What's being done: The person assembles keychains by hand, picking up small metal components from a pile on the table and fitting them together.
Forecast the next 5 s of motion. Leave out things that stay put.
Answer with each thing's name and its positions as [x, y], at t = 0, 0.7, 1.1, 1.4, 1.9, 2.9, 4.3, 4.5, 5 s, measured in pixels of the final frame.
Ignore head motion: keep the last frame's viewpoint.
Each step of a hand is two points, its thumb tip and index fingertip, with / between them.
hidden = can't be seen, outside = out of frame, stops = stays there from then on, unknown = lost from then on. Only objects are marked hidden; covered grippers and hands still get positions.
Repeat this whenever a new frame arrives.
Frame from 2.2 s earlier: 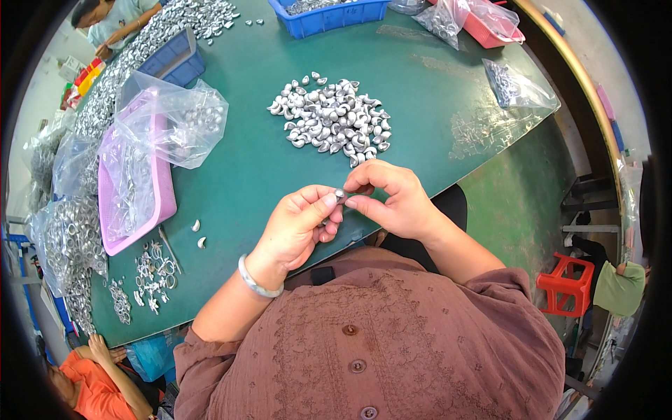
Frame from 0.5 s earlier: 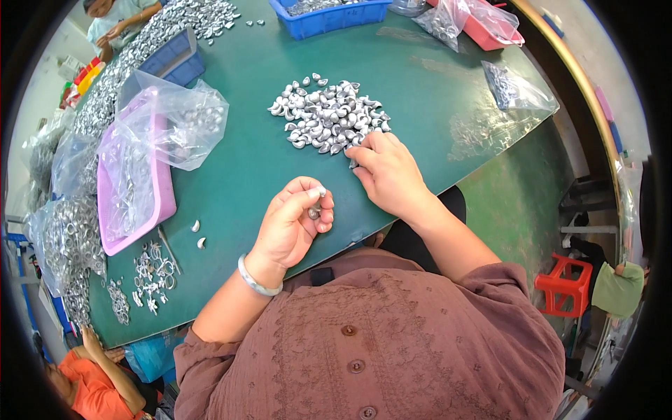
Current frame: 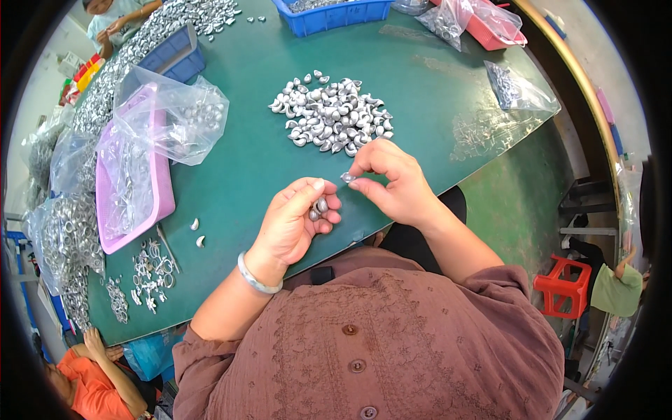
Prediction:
bunch of small silver metal pieces: [318, 209] [314, 201] [313, 203] [313, 205] [313, 208] [310, 213] [297, 202] stops
silver teardrop metal piece: [348, 178] [338, 192] [339, 190] [338, 189] [341, 194] [312, 198] hidden hidden hidden
left hand: [316, 181]/[330, 190] [333, 193]/[338, 190] [331, 191]/[338, 190] [328, 190]/[335, 191] [341, 205]/[340, 188] [294, 197]/[308, 199] [289, 173]/[310, 183] [296, 176]/[311, 185] unknown
right hand: [358, 182]/[362, 174] [349, 200]/[346, 187] [350, 194]/[343, 187] [350, 194]/[341, 185] [354, 195]/[346, 170] [348, 197]/[343, 190] [348, 147]/[348, 148] stops

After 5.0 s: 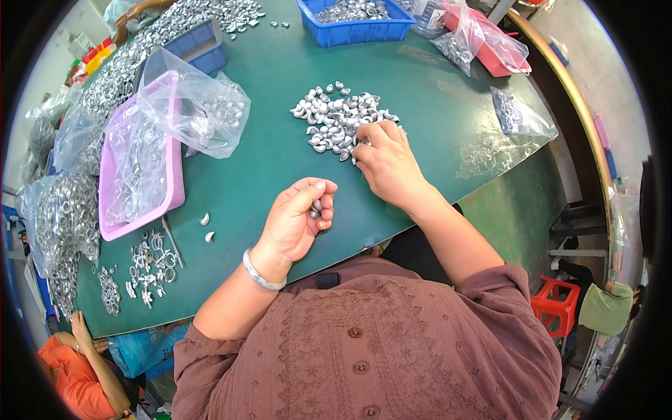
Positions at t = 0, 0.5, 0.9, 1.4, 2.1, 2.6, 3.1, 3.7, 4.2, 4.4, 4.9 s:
silver teardrop metal piece: [355, 161] [355, 167] [349, 168] [340, 189] [345, 198] [345, 197] [342, 195] [342, 199] [318, 189] hidden hidden
silver teardrop metal piece: hidden hidden hidden [344, 156] [344, 156] [344, 156] [344, 156] [344, 156] [344, 156] [342, 157] [335, 182]
right hand: [365, 160]/[362, 156] [365, 166]/[360, 162] [360, 168]/[354, 166] [350, 192]/[348, 181] [355, 203]/[351, 193] [354, 201]/[350, 177] [355, 199]/[351, 175] [356, 202]/[352, 178] [351, 160]/[353, 150] [347, 163]/[347, 152] [341, 183]/[341, 175]

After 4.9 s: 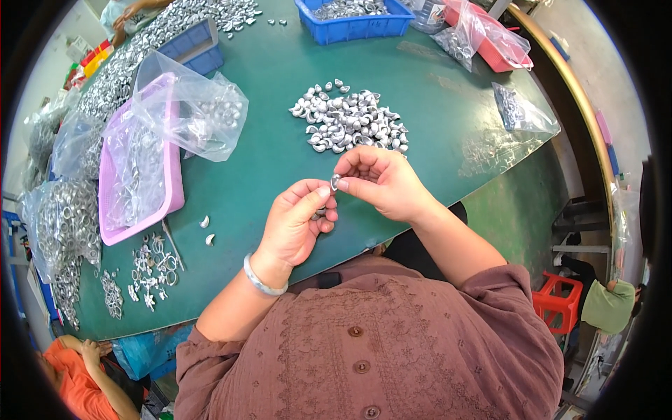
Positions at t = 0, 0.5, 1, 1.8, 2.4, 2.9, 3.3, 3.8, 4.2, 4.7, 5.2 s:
silver teardrop metal piece: [335, 183] [333, 187] [335, 190] [336, 193] [336, 191] [316, 189] hidden hidden hidden hidden hidden
silver teardrop metal piece: hidden hidden hidden hidden hidden hidden [336, 157] [339, 161] [331, 177] [333, 189] [333, 187]
left hand: [321, 188]/[328, 187] [317, 185]/[333, 189] [322, 187]/[332, 190] [322, 190]/[334, 193] [330, 196]/[334, 194] [306, 183]/[321, 179] [308, 181]/[322, 184] [311, 181]/[321, 173] [317, 182]/[328, 185] [321, 183]/[331, 196] [318, 183]/[330, 197]
right hand: [341, 183]/[341, 175] [342, 192]/[339, 162] [343, 195]/[341, 165] [347, 197]/[349, 190] [350, 200]/[352, 194] [353, 151]/[355, 142] [352, 154]/[350, 148] [347, 163]/[344, 157] [340, 186]/[341, 178] [340, 193]/[338, 186] [344, 189]/[339, 184]

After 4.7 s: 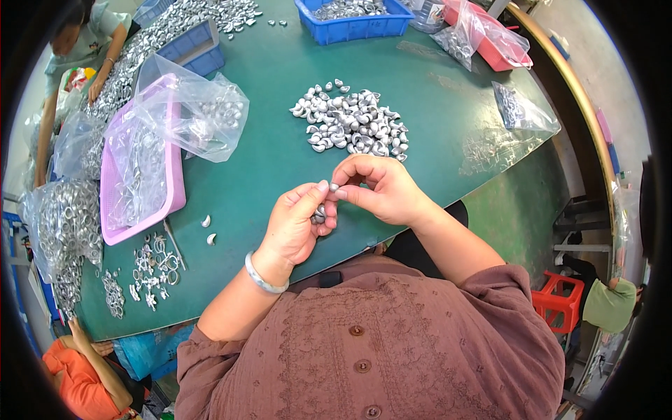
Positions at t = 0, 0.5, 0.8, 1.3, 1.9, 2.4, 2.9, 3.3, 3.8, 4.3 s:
silver teardrop metal piece: hidden hidden hidden hidden hidden hidden [352, 159] [353, 161] [332, 186] [338, 189]
left hand: [322, 182]/[331, 195] [318, 182]/[330, 196] [323, 184]/[330, 180] [324, 183]/[333, 182] [322, 184]/[331, 189] [318, 181]/[328, 193] [312, 185]/[325, 179] [319, 190]/[328, 181] [329, 187]/[337, 189] [334, 194]/[340, 188]
right hand: [340, 192]/[338, 185] [345, 188]/[339, 183] [345, 187]/[337, 187] [348, 189]/[336, 184] [344, 194]/[337, 189] [349, 186]/[347, 184] [362, 159]/[359, 152] [362, 158]/[360, 154] [348, 184]/[349, 179] [350, 192]/[349, 184]

